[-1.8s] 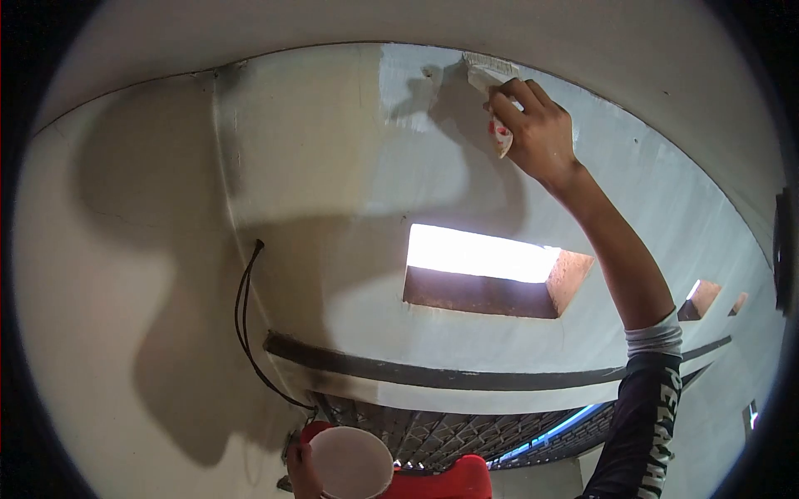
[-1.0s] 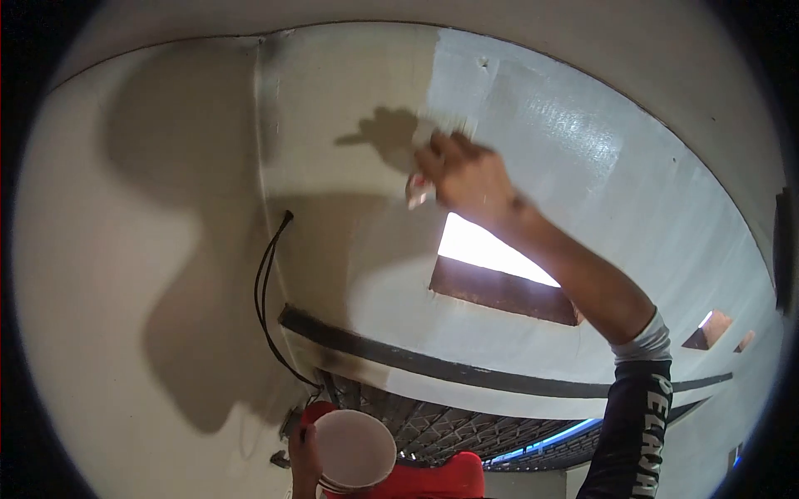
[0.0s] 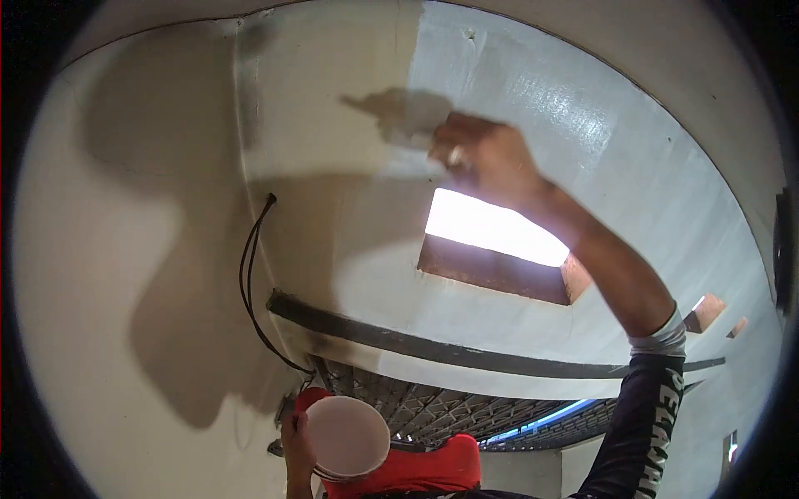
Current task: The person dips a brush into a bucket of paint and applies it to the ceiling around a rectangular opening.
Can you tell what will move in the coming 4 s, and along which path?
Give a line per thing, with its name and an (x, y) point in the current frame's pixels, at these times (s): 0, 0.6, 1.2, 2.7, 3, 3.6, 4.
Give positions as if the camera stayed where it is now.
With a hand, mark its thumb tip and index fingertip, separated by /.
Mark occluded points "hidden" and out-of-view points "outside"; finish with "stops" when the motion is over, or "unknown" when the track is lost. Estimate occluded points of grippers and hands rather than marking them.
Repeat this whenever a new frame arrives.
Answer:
paintbrush with pale wooden handle: (453, 143) (433, 221) (378, 236) (379, 238) (363, 175) (335, 242) (346, 93)
right hand: (451, 154)/(441, 142) (438, 215)/(430, 206) (383, 231)/(380, 224) (376, 234)/(374, 222) (364, 181)/(362, 169) (338, 239)/(339, 231) (365, 100)/(349, 88)

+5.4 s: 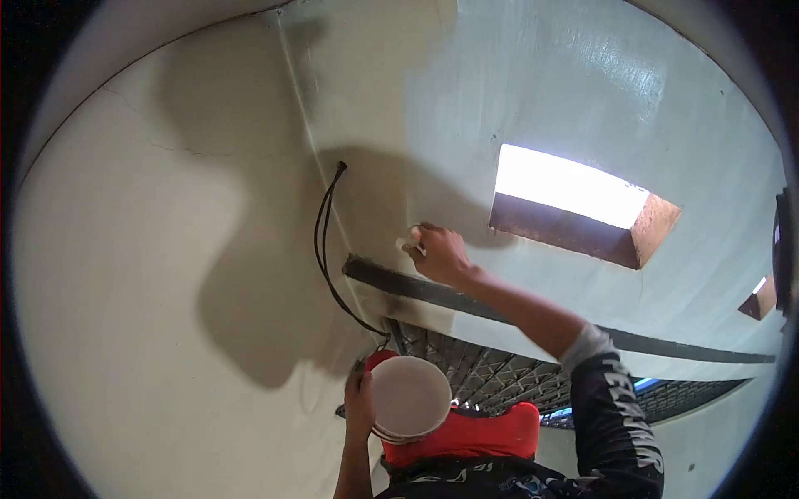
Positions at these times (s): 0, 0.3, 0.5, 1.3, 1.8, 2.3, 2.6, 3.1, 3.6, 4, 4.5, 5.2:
paintbrush with pale wooden handle: (411, 241) (436, 350) (430, 383) (420, 384) (424, 384) (423, 383) (430, 383) (421, 382) (428, 382) (425, 384) (413, 399) (392, 401)
left hand: (367, 370)/(371, 376) (369, 367)/(372, 372) (372, 367)/(375, 371) (374, 366)/(378, 370) (375, 366)/(378, 372) (375, 364)/(378, 370) (379, 358)/(379, 364) (379, 358)/(376, 368) (385, 359)/(379, 366) (386, 360)/(382, 360) (377, 370)/(374, 379) (375, 369)/(372, 378)
right hand: (409, 245)/(414, 236) (441, 345)/(442, 344) (430, 379)/(432, 379) (420, 384)/(423, 381) (423, 385)/(428, 383) (423, 383)/(428, 382) (427, 381)/(432, 382) (422, 381)/(425, 383) (428, 378)/(432, 379) (427, 383)/(432, 381) (408, 400)/(417, 393) (390, 399)/(393, 392)

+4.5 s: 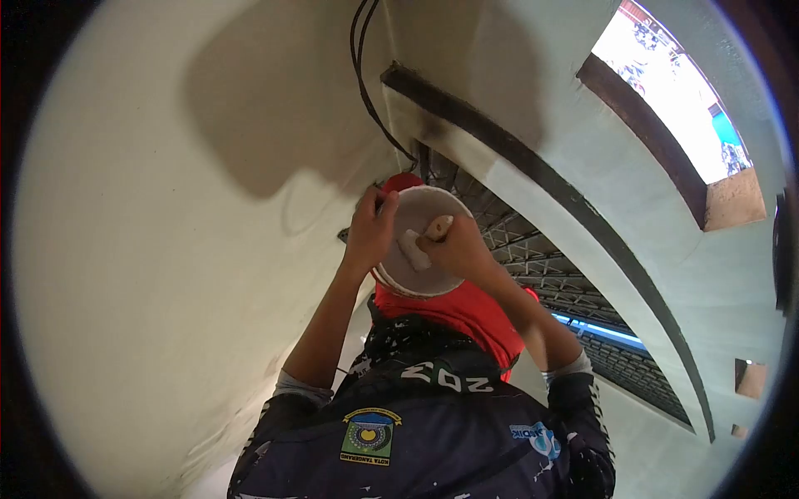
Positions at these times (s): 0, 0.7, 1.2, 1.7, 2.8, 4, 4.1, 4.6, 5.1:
paintbrush with pale wooden handle: (426, 240) (400, 235) (399, 231) (405, 242) (401, 237) (489, 230) (486, 233) (499, 217) hidden
right hand: (420, 239)/(433, 233) (399, 232)/(404, 224) (397, 234)/(407, 229) (407, 237)/(412, 227) (401, 239)/(402, 224) (511, 216)/(502, 219) (507, 221)/(499, 226) (523, 208)/(510, 211) unknown

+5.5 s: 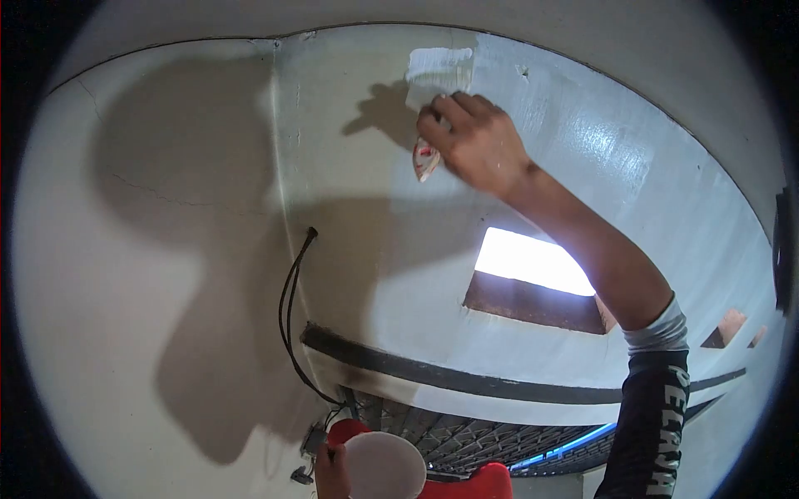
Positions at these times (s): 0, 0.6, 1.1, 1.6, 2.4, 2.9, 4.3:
paintbrush with pale wooden handle: (429, 130) (421, 109) (433, 81) (443, 88) (436, 72) (439, 84) (410, 76)
right hand: (444, 128)/(429, 114) (431, 119)/(424, 106) (443, 97)/(426, 82) (452, 97)/(439, 84) (443, 87)/(426, 68) (450, 91)/(431, 75) (423, 91)/(414, 77)

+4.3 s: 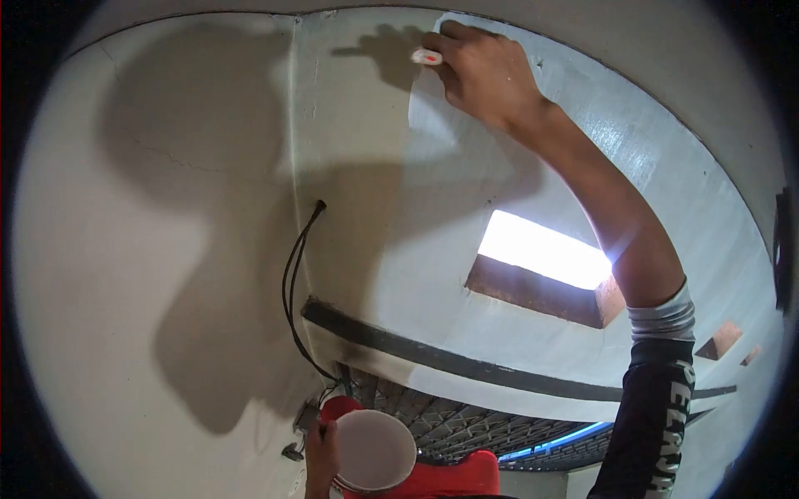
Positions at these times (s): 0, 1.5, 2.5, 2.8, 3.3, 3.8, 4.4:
paintbrush with pale wooden handle: (433, 55) (490, 64) (480, 188) (482, 175) (482, 260) (558, 128) (461, 165)
right hand: (445, 70)/(437, 56) (506, 78)/(493, 59) (491, 195)/(483, 181) (496, 188)/(480, 169) (487, 264)/(486, 252) (556, 158)/(554, 142) (470, 180)/(460, 163)

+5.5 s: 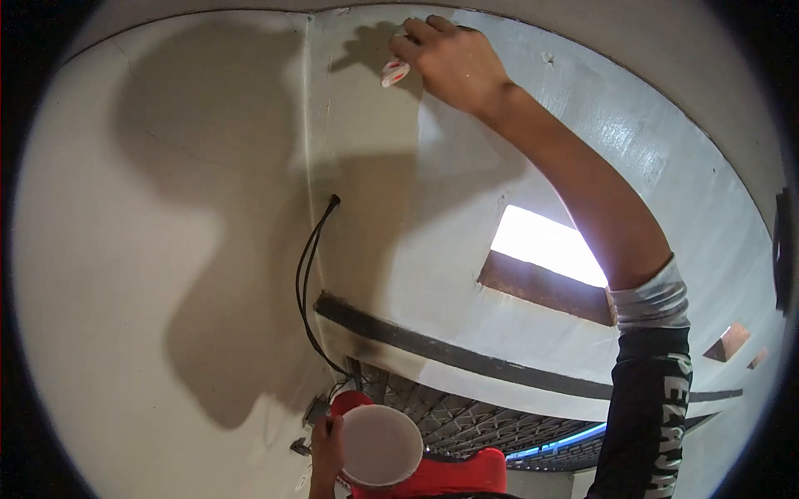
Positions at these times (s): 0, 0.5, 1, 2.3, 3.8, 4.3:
paintbrush with pale wooden handle: (403, 57) (398, 268) (455, 415) (375, 447) (376, 441) (401, 440)
left hand: (339, 415)/(337, 421) (335, 416)/(334, 422) (355, 414)/(349, 419) (356, 415)/(350, 422) (363, 413)/(355, 420) (356, 413)/(349, 422)
right hand: (417, 70)/(397, 51) (399, 266)/(406, 267) (466, 407)/(460, 403) (373, 446)/(374, 441) (376, 444)/(378, 435) (402, 444)/(405, 434)

